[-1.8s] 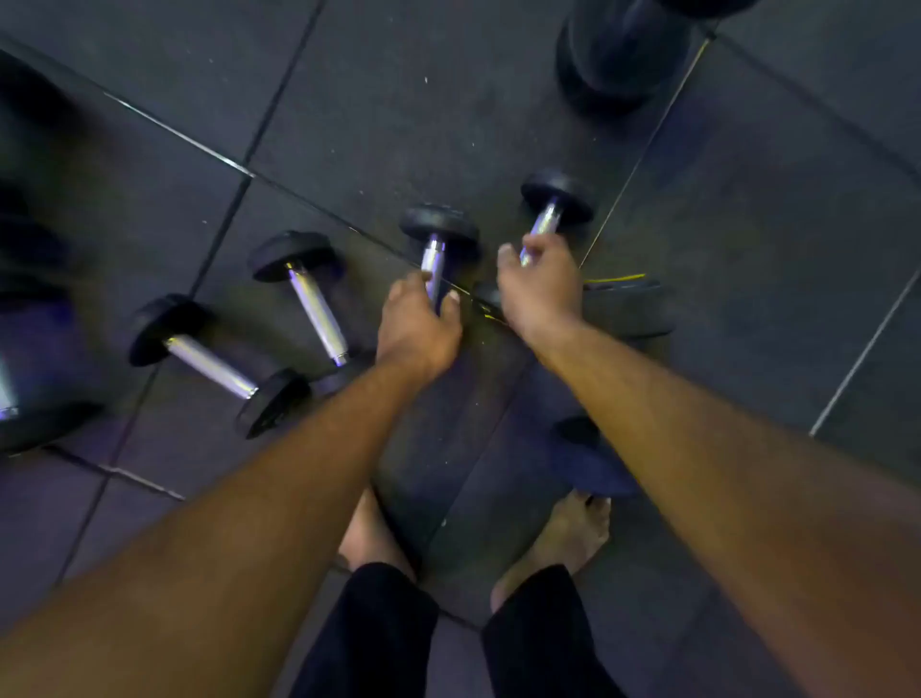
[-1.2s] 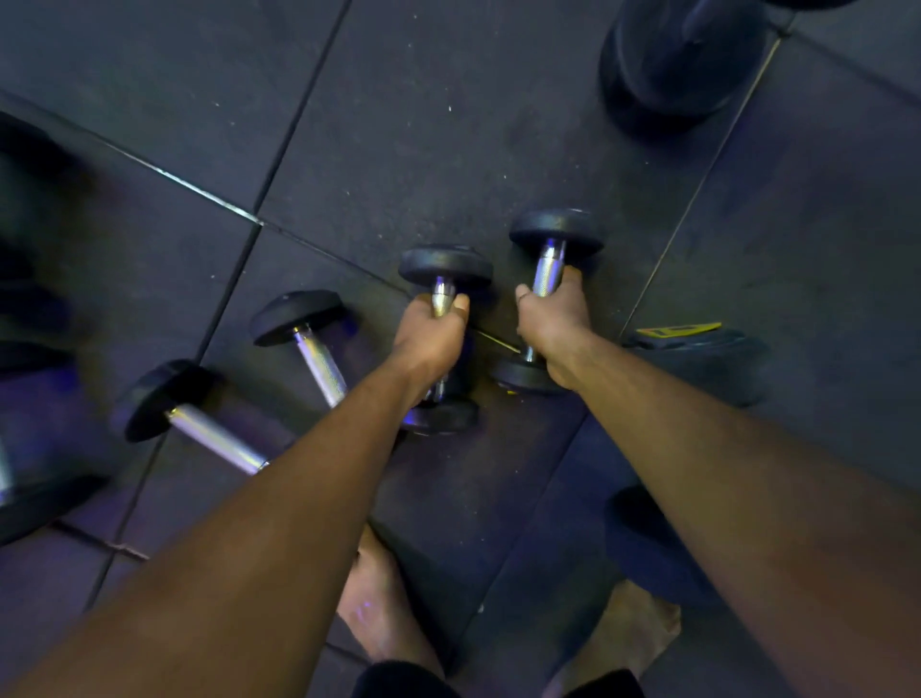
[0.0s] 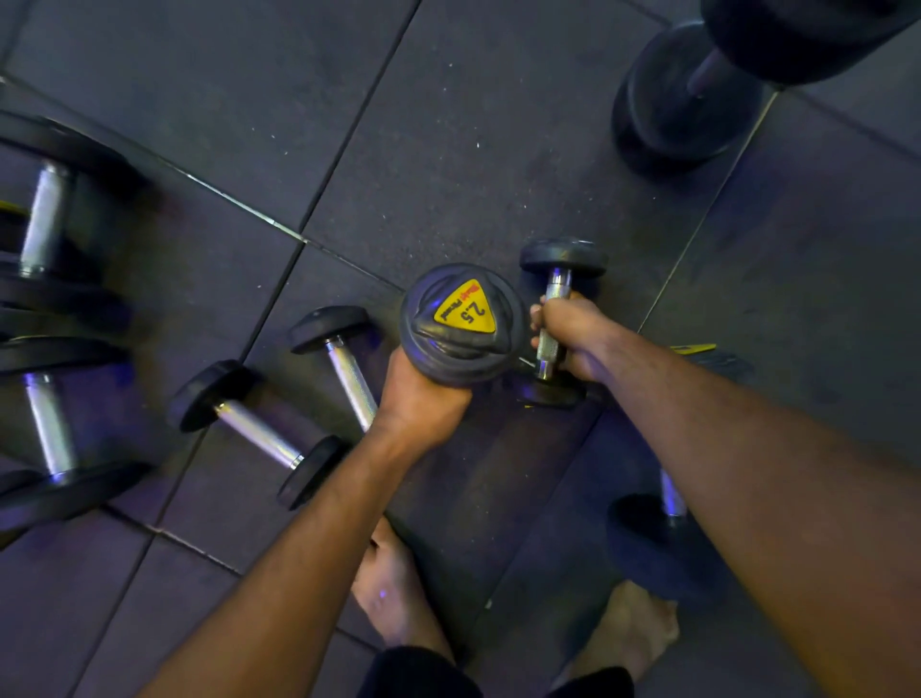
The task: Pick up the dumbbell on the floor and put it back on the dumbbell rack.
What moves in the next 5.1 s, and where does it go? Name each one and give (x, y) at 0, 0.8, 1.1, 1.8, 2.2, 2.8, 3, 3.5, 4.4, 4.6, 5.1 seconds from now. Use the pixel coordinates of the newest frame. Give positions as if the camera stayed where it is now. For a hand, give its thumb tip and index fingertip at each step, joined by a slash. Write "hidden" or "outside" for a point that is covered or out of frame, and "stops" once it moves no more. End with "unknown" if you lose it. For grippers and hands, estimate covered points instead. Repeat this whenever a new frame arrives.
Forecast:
small black 2.5 dumbbell: (460, 343) (427, 385) (437, 415) hidden hidden hidden hidden hidden hidden hidden hidden
small black 2.5 dumbbell: (553, 322) (590, 381) (589, 390) hidden hidden hidden hidden hidden hidden hidden hidden
left hand: (474, 360)/(481, 331) (462, 385)/(455, 377) (454, 378)/(469, 372) unknown
right hand: (531, 312)/(530, 300) (562, 388)/(572, 364) (564, 357)/(572, 346) unknown

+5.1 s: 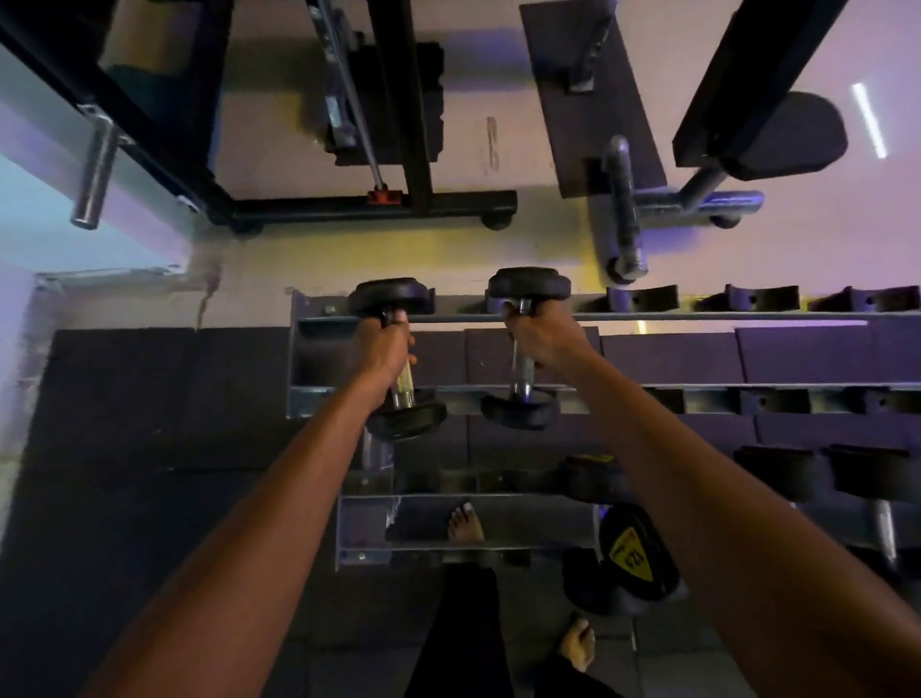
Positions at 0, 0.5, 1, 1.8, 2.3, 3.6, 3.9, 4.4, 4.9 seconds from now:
small black 2.5 dumbbell: (399, 358) (400, 342) (427, 379) hidden hidden hidden hidden hidden hidden
small black 2.5 dumbbell: (524, 347) (524, 347) (561, 376) hidden hidden hidden hidden hidden hidden
left hand: (401, 312)/(413, 333) (408, 306)/(414, 331) (576, 454)/(575, 451) outside unknown
right hand: (505, 307)/(507, 324) (509, 322)/(516, 335) (639, 475)/(626, 476) unknown

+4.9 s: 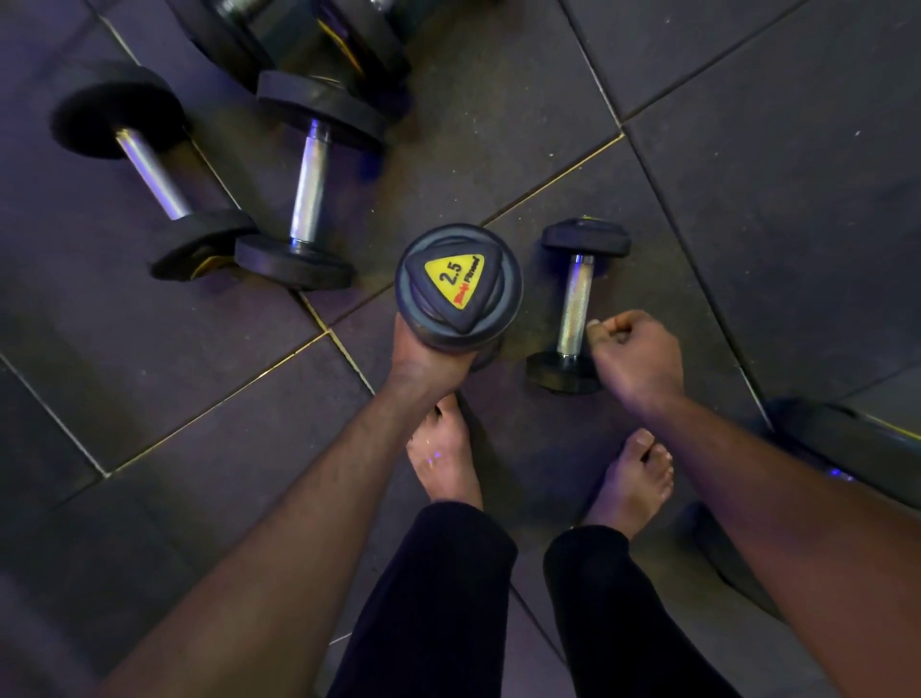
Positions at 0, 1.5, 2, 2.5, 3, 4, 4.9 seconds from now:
small black 2.5 dumbbell: (459, 299) (456, 316) (477, 318) hidden hidden hidden outside
small black 2.5 dumbbell: (576, 305) (626, 298) (651, 312) hidden hidden hidden outside
left hand: (493, 325)/(463, 293) (515, 344)/(486, 328) (548, 327)/(523, 323) unknown
right hand: (596, 324)/(602, 342) (591, 323)/(611, 291) (609, 319)/(604, 264) unknown

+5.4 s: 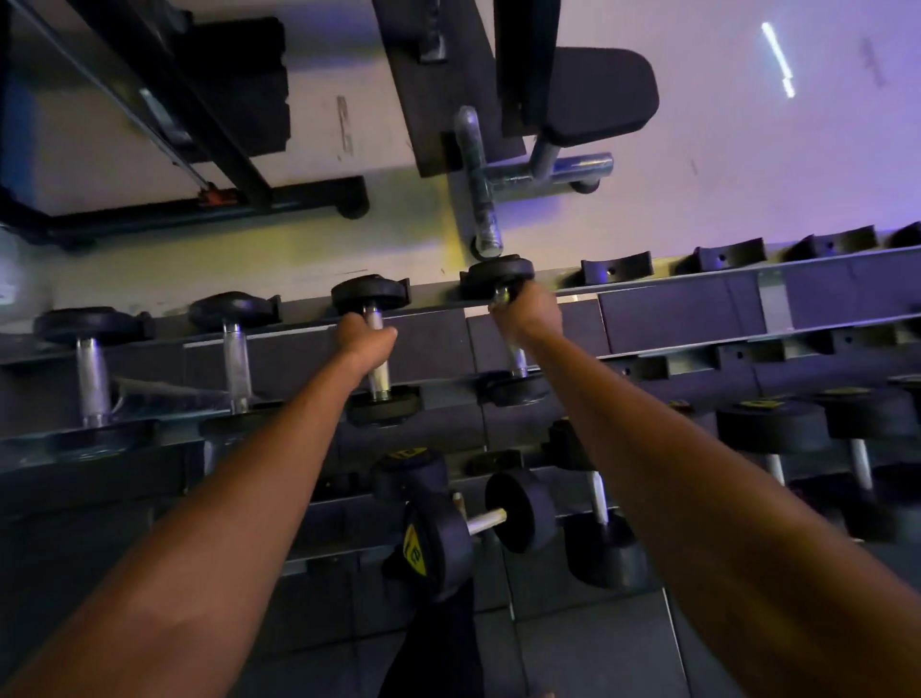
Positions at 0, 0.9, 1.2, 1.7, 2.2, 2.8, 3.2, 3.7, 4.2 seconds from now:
small black 2.5 dumbbell: (377, 350) (364, 321) (358, 337) (358, 337) hidden hidden hidden hidden hidden
left hand: (392, 333)/(376, 333) (424, 401)/(406, 371) (565, 426)/(548, 406) outside outside outside outside outside outside
right hand: (496, 305)/(506, 305) (532, 408)/(526, 378) (614, 418)/(611, 409) outside outside outside outside outside outside

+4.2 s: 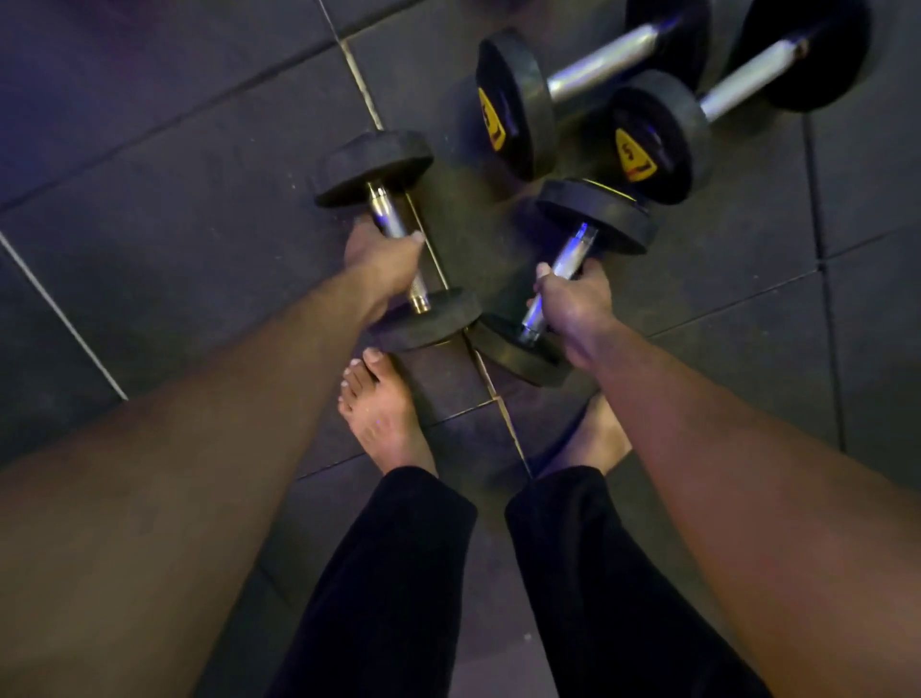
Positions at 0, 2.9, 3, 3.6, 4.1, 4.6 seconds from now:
black 5 dumbbell: (399, 242) (428, 318) (426, 319) hidden hidden hidden
black 5 dumbbell: (560, 281) (632, 325) (657, 326) hidden hidden hidden
left hand: (421, 234)/(393, 228) (438, 328)/(420, 292) (434, 339)/(431, 315) unknown
right hand: (537, 266)/(554, 270) (584, 342)/(599, 321) (607, 328)/(608, 305) unknown

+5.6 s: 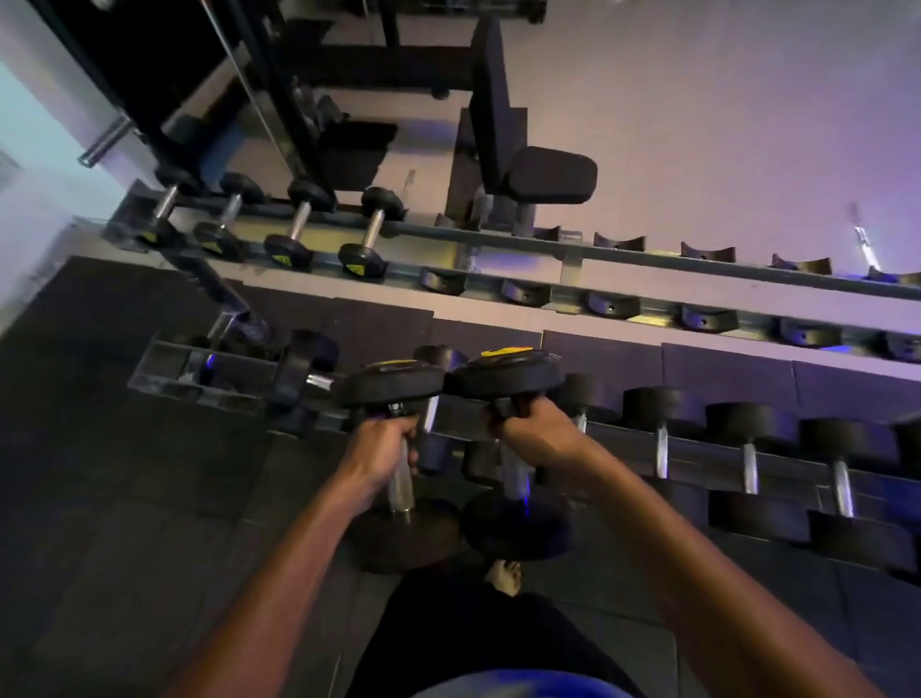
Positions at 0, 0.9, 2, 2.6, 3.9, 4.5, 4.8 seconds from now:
black 5 dumbbell: (397, 466) (452, 190) (488, 213) hidden hidden hidden hidden
black 5 dumbbell: (512, 453) (530, 198) (565, 226) hidden hidden hidden hidden
left hand: (413, 429)/(422, 443) (460, 217)/(460, 215) (605, 376)/(605, 378) outside outside outside outside
right hand: (488, 422)/(494, 409) (524, 219)/(528, 227) (637, 398)/(630, 397) outside outside outside outside

